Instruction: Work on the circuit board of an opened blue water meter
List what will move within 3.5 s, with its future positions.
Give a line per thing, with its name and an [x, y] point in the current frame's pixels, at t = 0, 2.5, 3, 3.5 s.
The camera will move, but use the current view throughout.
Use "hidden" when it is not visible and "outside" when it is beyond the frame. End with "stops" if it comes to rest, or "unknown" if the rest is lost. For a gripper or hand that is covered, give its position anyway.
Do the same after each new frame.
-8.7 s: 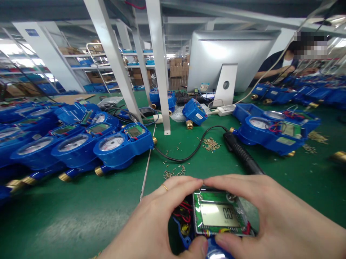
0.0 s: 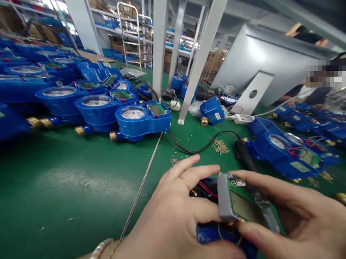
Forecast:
green circuit board with LCD in gray tray: [246, 206] hidden hidden [230, 218]
opened blue water meter body: [219, 234] hidden hidden [203, 214]

